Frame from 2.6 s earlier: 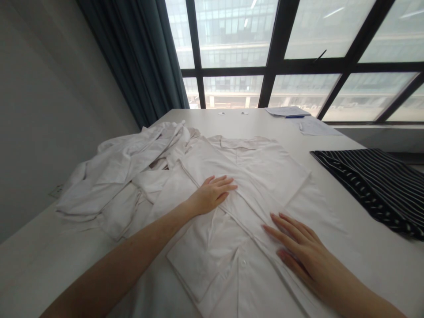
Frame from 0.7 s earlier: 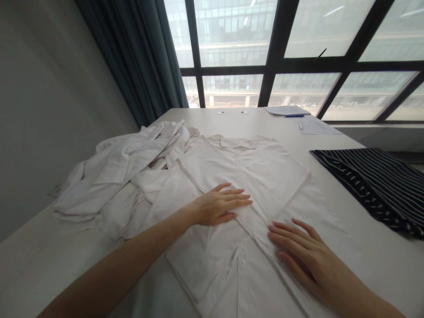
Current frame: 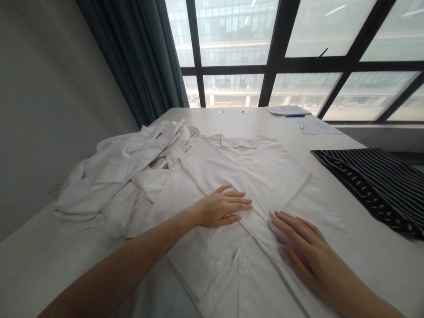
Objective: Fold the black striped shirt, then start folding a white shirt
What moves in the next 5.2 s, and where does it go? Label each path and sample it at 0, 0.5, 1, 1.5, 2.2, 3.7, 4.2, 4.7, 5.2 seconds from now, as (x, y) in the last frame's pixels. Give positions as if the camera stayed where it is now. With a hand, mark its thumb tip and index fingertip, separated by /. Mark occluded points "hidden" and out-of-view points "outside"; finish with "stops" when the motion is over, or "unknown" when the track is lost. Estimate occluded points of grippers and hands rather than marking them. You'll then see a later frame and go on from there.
left hand: (241, 219)/(254, 211) (242, 218)/(255, 209) (242, 218)/(252, 206) (240, 206)/(248, 198) (234, 197)/(240, 187) (228, 192)/(238, 188) (224, 191)/(236, 191) (224, 193)/(239, 193) (227, 196)/(240, 194)

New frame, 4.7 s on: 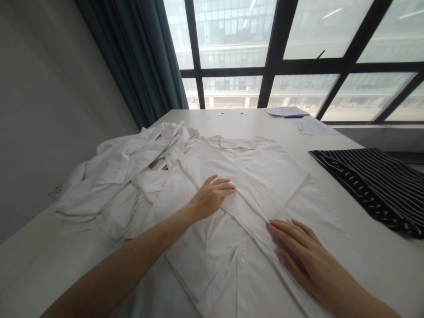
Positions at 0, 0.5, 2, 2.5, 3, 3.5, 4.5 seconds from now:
left hand: (223, 193)/(237, 193) (225, 196)/(239, 195) (233, 200)/(241, 191) (226, 179)/(227, 166) (220, 163)/(215, 152) (216, 155)/(211, 147) (212, 149)/(210, 143)
right hand: (280, 250)/(266, 229) (280, 251)/(267, 231) (288, 233)/(273, 220) (281, 236)/(268, 219) (282, 237)/(268, 219) stops

